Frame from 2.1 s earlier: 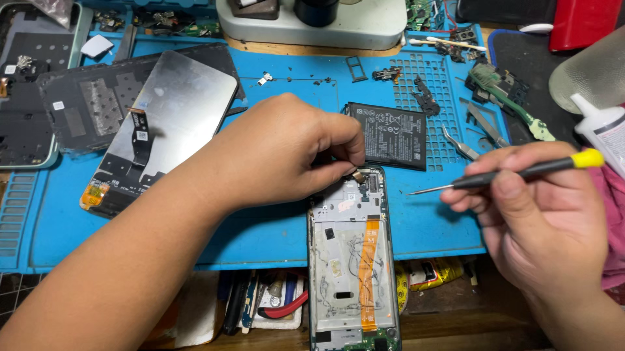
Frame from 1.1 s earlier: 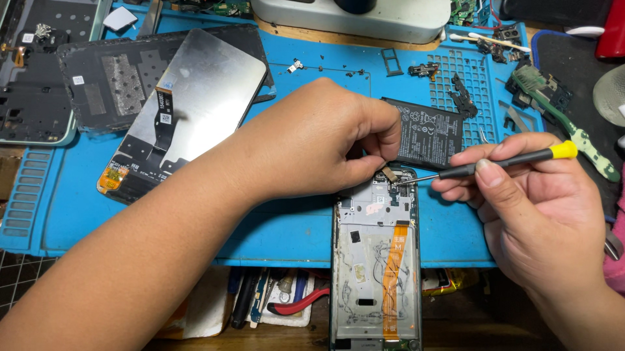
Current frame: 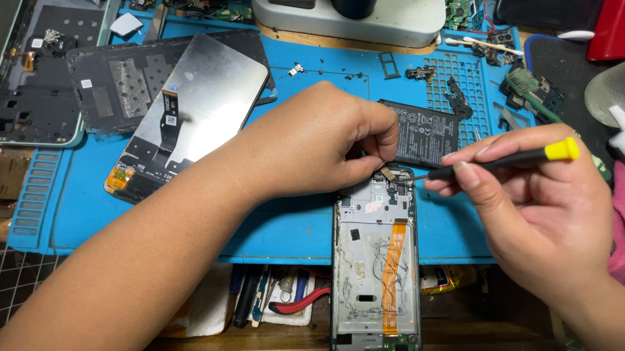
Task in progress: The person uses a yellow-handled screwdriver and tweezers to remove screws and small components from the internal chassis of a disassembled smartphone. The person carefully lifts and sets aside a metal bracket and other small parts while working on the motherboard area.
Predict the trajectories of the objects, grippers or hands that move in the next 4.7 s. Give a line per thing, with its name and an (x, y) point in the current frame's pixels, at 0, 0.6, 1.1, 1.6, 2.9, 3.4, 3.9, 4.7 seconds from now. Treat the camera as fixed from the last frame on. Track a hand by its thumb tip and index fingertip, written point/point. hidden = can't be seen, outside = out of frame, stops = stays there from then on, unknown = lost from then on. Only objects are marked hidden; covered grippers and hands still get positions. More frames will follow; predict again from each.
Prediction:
yellow-capped black screwdriver: (493, 164) (455, 152) (457, 155) (458, 157) (456, 171) (504, 153) (466, 136) (463, 136)
right hand: (469, 173)/(491, 151) (418, 172)/(463, 124) (430, 170)/(465, 125) (433, 174)/(465, 120) (432, 184)/(468, 136) (480, 159)/(543, 82) (462, 131)/(489, 88) (457, 128)/(487, 89)

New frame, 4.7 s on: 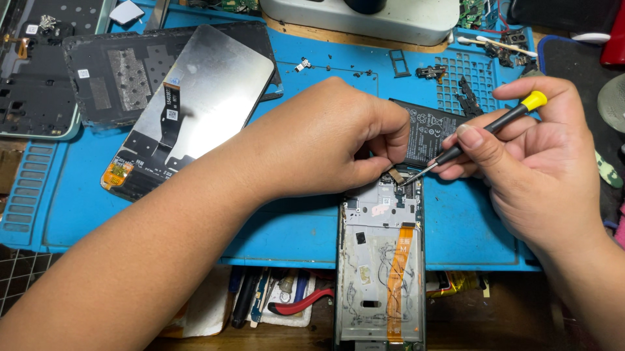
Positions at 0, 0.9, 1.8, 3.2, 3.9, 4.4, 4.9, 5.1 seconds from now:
yellow-capped black screwdriver: (477, 139) (496, 150) (470, 180) (479, 162) (449, 179) (444, 182) (471, 155) (567, 136)
right hand: (471, 131)/(504, 91) (476, 152)/(533, 106) (435, 187)/(468, 152) (440, 180)/(471, 131) (432, 186)/(451, 148) (442, 182)/(446, 157) (443, 170)/(470, 126) (557, 151)/(562, 132)

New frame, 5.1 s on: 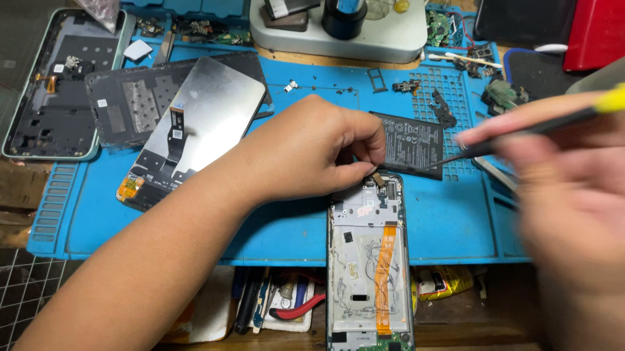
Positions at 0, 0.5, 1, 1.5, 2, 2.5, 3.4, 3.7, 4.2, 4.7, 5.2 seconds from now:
yellow-capped black screwdriver: (527, 134) (444, 281) (415, 243) (415, 243) (416, 200) (412, 205) (396, 211) (400, 215) (441, 200) (502, 178) (432, 206)
left hand: (367, 170)/(373, 158) (368, 172)/(377, 158) (365, 171)/(376, 155) (361, 173)/(370, 159) (356, 175)/(369, 167) (353, 175)/(365, 170) (355, 175)/(366, 168) (356, 175)/(368, 168) (354, 175)/(370, 178) (368, 187)/(376, 164) (372, 189)/(382, 177)
right hand: (519, 147)/(522, 130) (423, 265)/(416, 237) (419, 247)/(384, 209) (422, 249)/(391, 207) (424, 200)/(402, 176) (424, 202)/(392, 185) (409, 191)/(391, 176) (403, 191)/(384, 179) (551, 171)/(534, 176) (483, 189)/(462, 169) (429, 211)/(413, 190)

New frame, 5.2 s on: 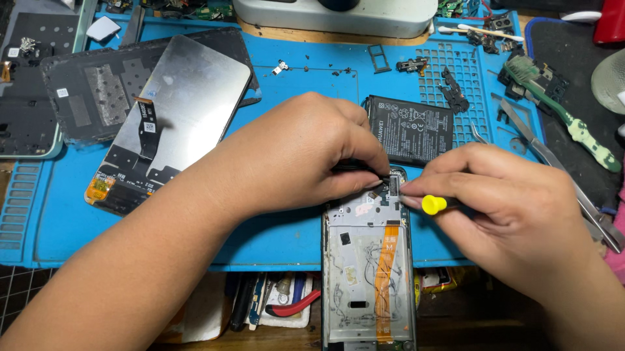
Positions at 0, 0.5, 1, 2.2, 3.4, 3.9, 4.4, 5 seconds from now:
yellow-capped black screwdriver: (433, 204) (421, 188) (421, 189) (414, 225) hidden (604, 129) (489, 72) (429, 61)
small black and metal bracket with orange flex: (411, 65) (411, 65) (411, 65) (411, 65) (411, 65) (411, 65) (411, 65) (407, 77)
left hand: (368, 187)/(379, 173) (366, 183)/(379, 171) (365, 184)/(378, 176) (353, 187)/(381, 178) (367, 181)/(365, 168) (361, 183)/(364, 170) (361, 181)/(363, 168) (382, 240)/(396, 199)
right hand: (430, 208)/(412, 187) (411, 201)/(403, 185) (409, 203)/(399, 185) (401, 227)/(390, 195) (592, 149)/(547, 138) (557, 112)/(557, 108) (485, 81)/(470, 62) (422, 83)/(413, 63)

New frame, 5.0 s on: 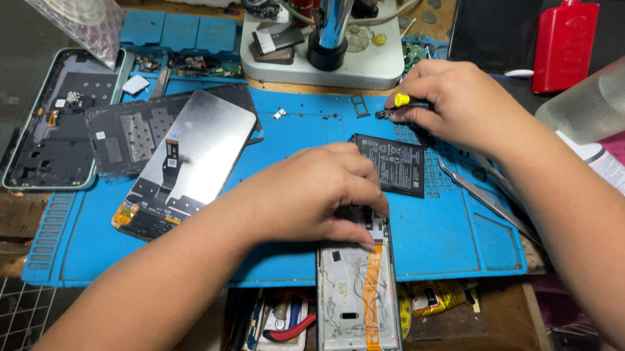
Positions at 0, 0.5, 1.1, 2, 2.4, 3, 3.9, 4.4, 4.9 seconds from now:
yellow-capped black screwdriver: (404, 100) (423, 90) (458, 158) (483, 186) (474, 204) (440, 216) (445, 234) (445, 237) (450, 243)
small black and metal bracket with orange flex: (386, 114) (404, 101) (435, 153) (424, 193) (418, 213) (402, 218) (404, 225) stops
left hand: (369, 253)/(380, 216) (366, 231)/(371, 219) (361, 210)/(359, 198) (365, 205)/(359, 194) (365, 203)/(357, 192) (361, 196)/(371, 190) (357, 205)/(369, 199) (348, 220)/(362, 215) (362, 221)/(364, 209)
right hand: (400, 119)/(392, 103) (411, 109)/(411, 79) (448, 170)/(434, 143) (439, 203)/(435, 174) (437, 222)/(423, 196) (418, 235)/(406, 204) (422, 251)/(411, 223) (429, 251)/(415, 229) (435, 250)/(422, 237)

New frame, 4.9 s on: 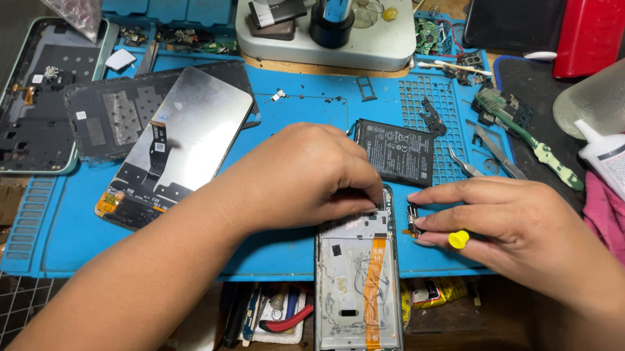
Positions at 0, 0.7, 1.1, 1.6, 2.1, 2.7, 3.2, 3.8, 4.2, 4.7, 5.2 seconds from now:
yellow-capped black screwdriver: (459, 239) (460, 234) (430, 242) (423, 244) (425, 242) (416, 252) (405, 256) (427, 240) (408, 254) (427, 237) (457, 231)
small black and metal bracket with orange flex: (413, 219) (401, 206) (380, 206) (375, 206) (374, 207) (376, 207) (374, 208) (376, 212) (376, 212) (370, 211) (375, 214)
left hand: (367, 215)/(370, 202) (369, 193)/(374, 181) (367, 191)/(370, 176) (365, 190)/(368, 179) (364, 192)/(368, 178) (358, 199)/(371, 189) (359, 198)/(371, 190) (356, 202)/(371, 192) (354, 205)/(372, 194) (358, 200)/(368, 187) (356, 208)/(370, 199)
right hand: (443, 246)/(429, 232) (424, 234)/(419, 213) (403, 239)/(396, 216) (396, 242)/(392, 217) (395, 243)/(390, 217) (413, 248)/(380, 219) (414, 240)/(375, 222) (418, 237)/(392, 212) (420, 236)/(386, 213) (402, 231)/(391, 204) (440, 223)/(414, 196)

